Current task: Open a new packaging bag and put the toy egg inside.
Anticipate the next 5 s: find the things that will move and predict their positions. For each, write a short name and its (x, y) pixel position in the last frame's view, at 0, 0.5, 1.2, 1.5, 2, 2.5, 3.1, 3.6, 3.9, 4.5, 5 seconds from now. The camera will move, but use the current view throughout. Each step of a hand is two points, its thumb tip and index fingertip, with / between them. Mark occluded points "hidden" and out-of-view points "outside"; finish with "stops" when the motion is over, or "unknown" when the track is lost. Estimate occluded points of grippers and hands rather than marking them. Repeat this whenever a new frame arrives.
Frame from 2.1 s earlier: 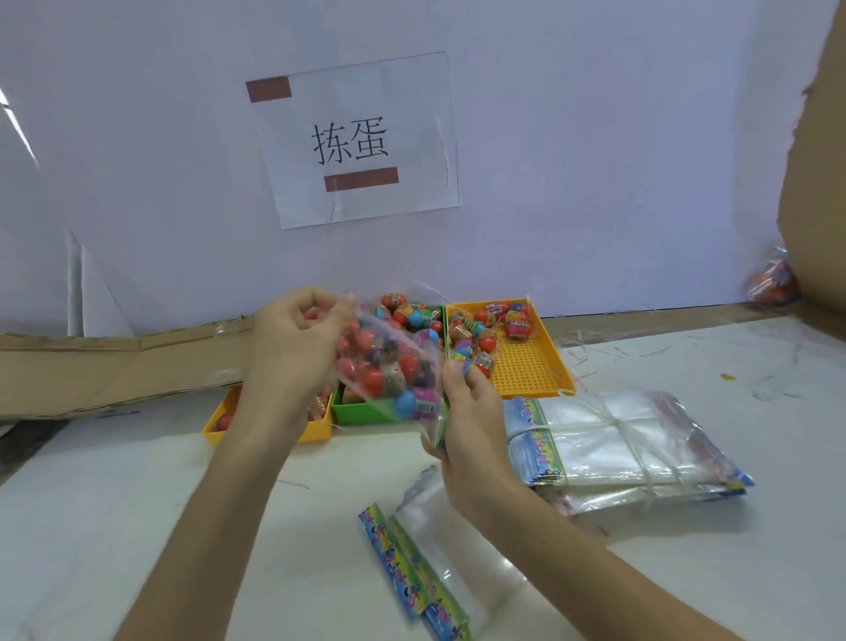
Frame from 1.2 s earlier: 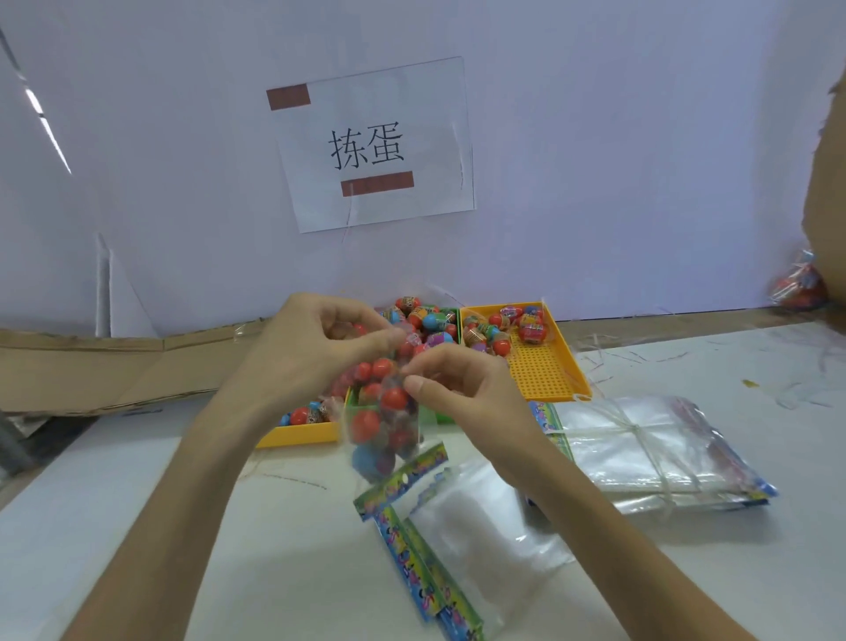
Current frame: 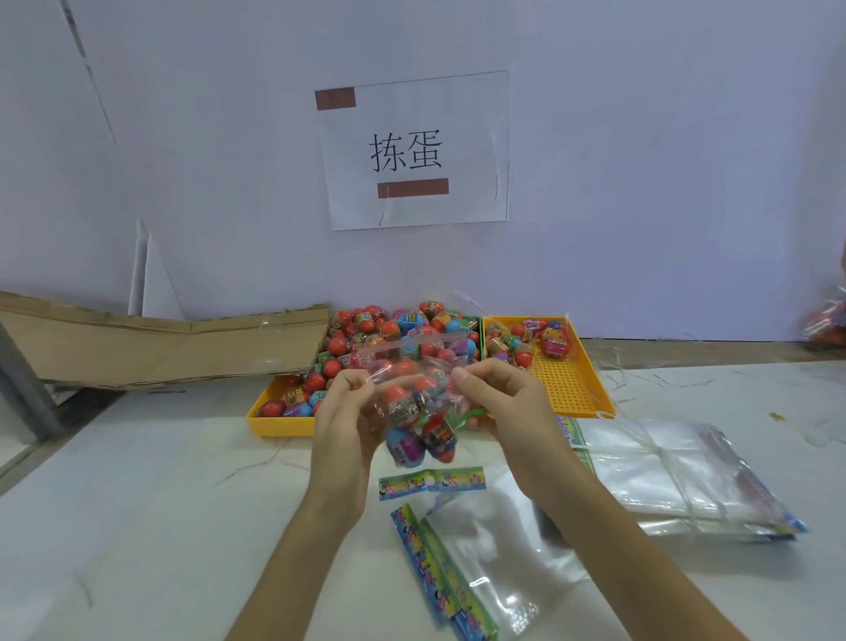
clear bag filled with toy eggs: (420, 420) (424, 441) (429, 456) (443, 468) (449, 476) (453, 491) (436, 461) (415, 466) (420, 469) (421, 468) (436, 436)
left hand: (371, 384)/(379, 393) (388, 393)/(406, 390) (401, 388)/(413, 388) (428, 400)/(446, 383) (435, 410)/(446, 391) (438, 417)/(451, 398) (401, 393)/(416, 401) (378, 388)/(391, 396) (384, 389)/(397, 395) (385, 388)/(396, 390) (395, 379)/(399, 374)
right hand: (449, 373)/(452, 386) (450, 396)/(454, 408) (434, 390)/(433, 387) (430, 393)/(423, 388) (435, 394)/(425, 392) (438, 396)/(435, 402) (492, 352)/(491, 361) (623, 292)/(615, 302) (668, 294)/(656, 302) (486, 386)/(494, 401) (458, 388)/(463, 398)

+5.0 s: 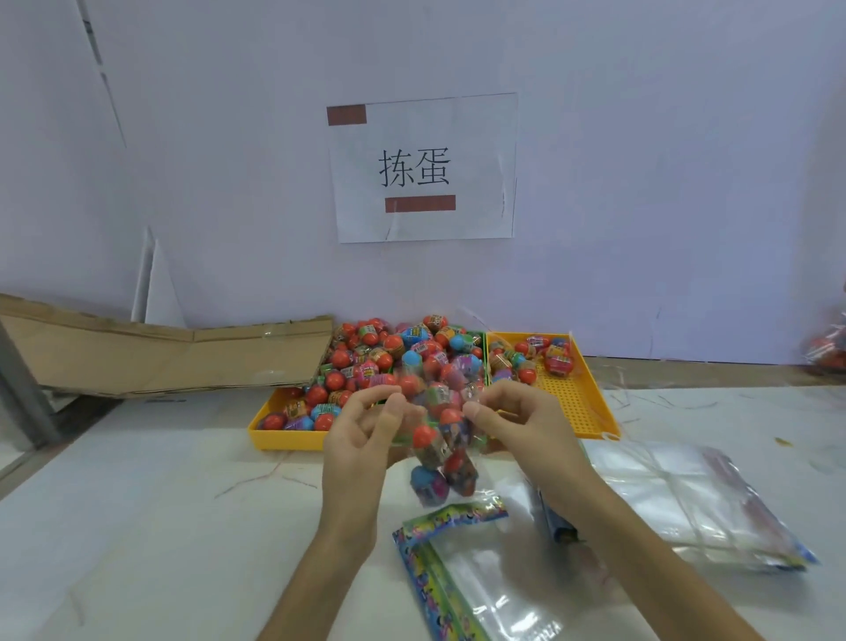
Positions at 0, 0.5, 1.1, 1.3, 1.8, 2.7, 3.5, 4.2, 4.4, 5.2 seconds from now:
clear bag filled with toy eggs: (442, 455) (457, 447) (451, 446) (451, 448) (447, 450) (452, 449) (432, 443) (410, 432) (403, 427) (408, 436)
left hand: (401, 396)/(404, 391) (424, 422)/(425, 410) (408, 413)/(408, 421) (414, 409)/(415, 415) (405, 409)/(409, 414) (416, 413)/(431, 401) (407, 420)/(422, 402) (372, 394)/(392, 380) (364, 395)/(386, 386) (369, 396)/(392, 387)
right hand: (463, 406)/(468, 417) (476, 396)/(475, 402) (476, 392)/(471, 397) (473, 400)/(465, 399) (473, 405)/(479, 409) (458, 393)/(443, 412) (480, 391)/(472, 397) (442, 429)/(442, 431) (445, 429)/(449, 435) (449, 415)/(449, 422)

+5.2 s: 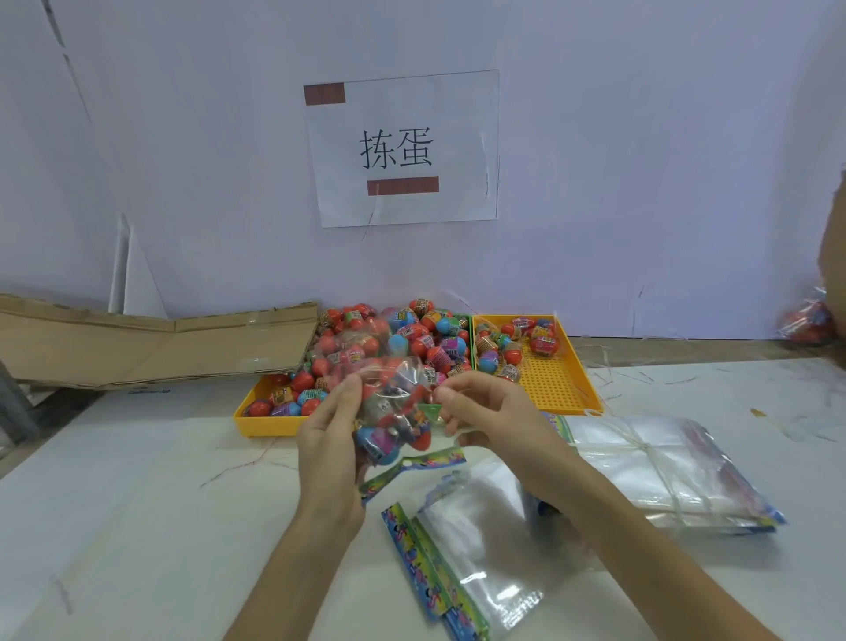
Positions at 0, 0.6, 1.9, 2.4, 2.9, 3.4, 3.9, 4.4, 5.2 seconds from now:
clear bag filled with toy eggs: (394, 416) (420, 435) (412, 449) (387, 453) (378, 449) (378, 448) (390, 438) (434, 414) (430, 391)
left hand: (354, 379)/(377, 369) (394, 385)/(416, 373) (367, 400)/(396, 389) (363, 394)/(361, 417) (348, 393)/(349, 418) (346, 398)/(339, 431) (345, 414)/(347, 433) (415, 395)/(404, 363) (389, 398)/(379, 363)
right hand: (434, 395)/(434, 402) (450, 383)/(449, 391) (456, 381)/(435, 385) (442, 407)/(433, 424) (447, 425)/(431, 446) (446, 429)/(433, 455) (459, 421)/(434, 430) (433, 394)/(423, 394) (472, 354)/(448, 367)

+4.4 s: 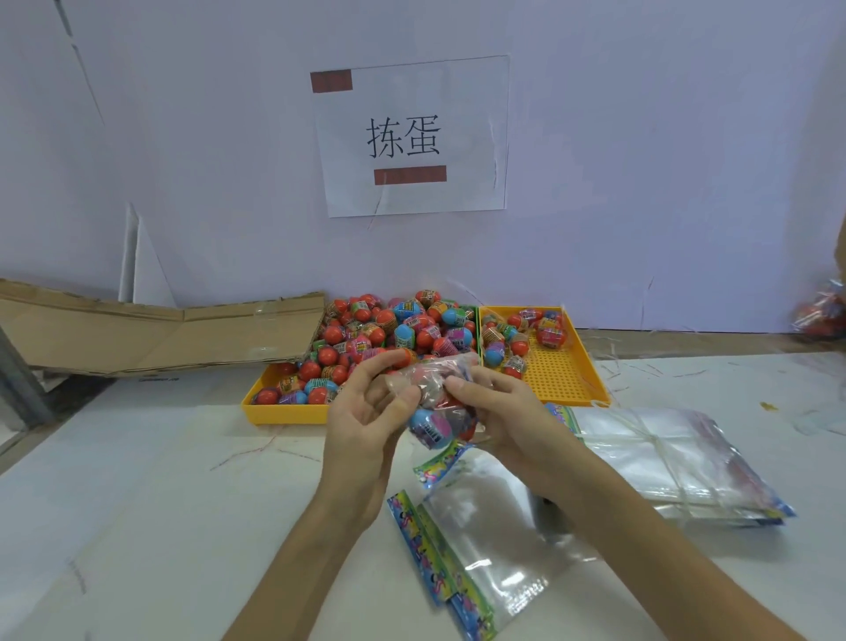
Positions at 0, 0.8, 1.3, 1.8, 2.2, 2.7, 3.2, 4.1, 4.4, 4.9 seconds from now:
clear bag filled with toy eggs: (440, 403) (437, 381) (446, 405) (444, 407) (439, 418) (453, 447) (475, 393) (437, 413) (456, 412) (458, 401)
left hand: (421, 384)/(411, 353) (396, 387)/(386, 352) (414, 382)/(418, 372) (398, 376)/(410, 378) (391, 374)/(402, 380) (424, 390)/(434, 398) (449, 391)/(417, 408) (432, 399)/(435, 404) (439, 391)/(434, 390) (413, 381)/(423, 382)
right hand: (440, 383)/(430, 384) (479, 344)/(455, 357) (458, 373)/(461, 371) (463, 364)/(466, 369) (456, 373)/(457, 375) (436, 394)/(446, 403) (491, 346)/(486, 358) (453, 381)/(446, 356) (467, 366)/(468, 375) (489, 345)/(481, 352)

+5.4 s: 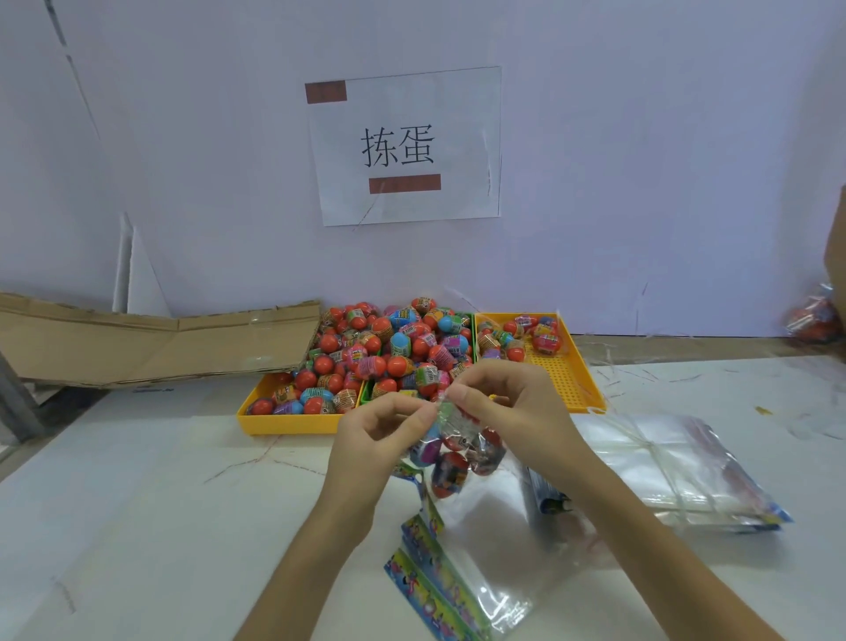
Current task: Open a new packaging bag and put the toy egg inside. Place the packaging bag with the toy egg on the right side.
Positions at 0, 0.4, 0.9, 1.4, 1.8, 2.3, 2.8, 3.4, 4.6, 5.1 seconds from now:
clear bag filled with toy eggs: (452, 449) (436, 428) (438, 389) (443, 391) (450, 400) (448, 401) (769, 193) (737, 339) (660, 277) hidden
left hand: (438, 409)/(440, 415) (408, 397)/(410, 395) (403, 396)/(408, 368) (412, 411)/(414, 384) (414, 412)/(421, 382) (393, 394)/(405, 368) (376, 396)/(395, 393) (378, 397)/(397, 393) (380, 403)/(399, 409) (382, 405)/(399, 410)
right hand: (448, 388)/(447, 396) (435, 396)/(435, 374) (463, 378)/(454, 369) (469, 370)/(458, 368) (475, 358)/(471, 385) (478, 364)/(468, 369) (722, 260)/(702, 267) (596, 351)/(587, 348) (699, 292)/(679, 290) (613, 312)/(595, 320)

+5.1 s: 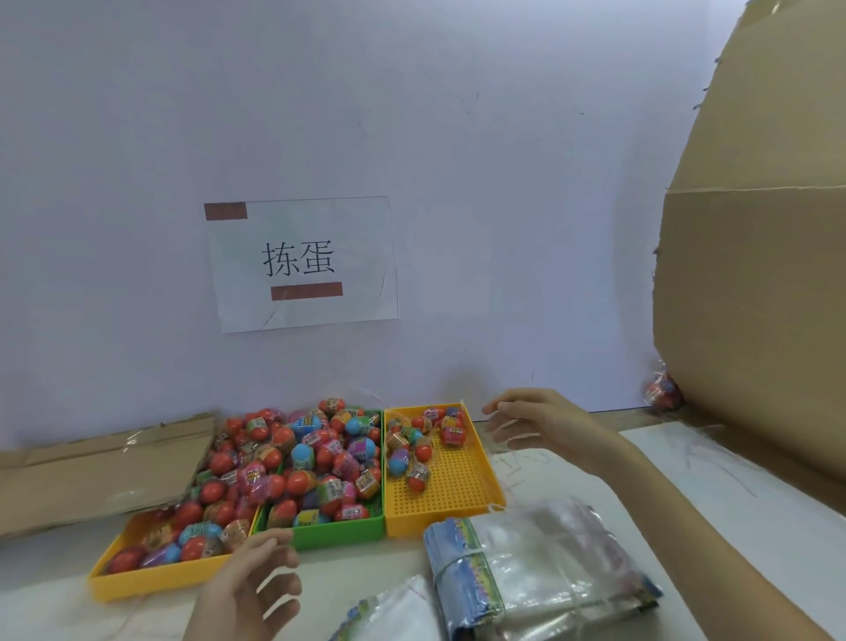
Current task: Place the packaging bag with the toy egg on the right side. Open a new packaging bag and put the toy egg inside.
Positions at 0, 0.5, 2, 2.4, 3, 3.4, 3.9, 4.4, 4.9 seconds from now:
empty clear bag with colorful header: (397, 617) outside (323, 561) (309, 556) (300, 517) (286, 523) (302, 537) (331, 505) (271, 525)
left hand: (274, 539)/(293, 542) (377, 609)/(361, 603) (284, 537)/(288, 536) (268, 520)/(273, 554) (288, 525)/(286, 554) (317, 532)/(320, 564) (338, 557)/(340, 590) (335, 548)/(351, 570) (274, 519)/(317, 493)
right hand: (499, 408)/(486, 416) (359, 588)/(346, 583) (372, 504)/(371, 510) (368, 506)/(366, 506) (354, 517)/(362, 517) (333, 538)/(325, 544) (332, 563)/(346, 543) (379, 502)/(371, 502) (325, 542)/(378, 541)

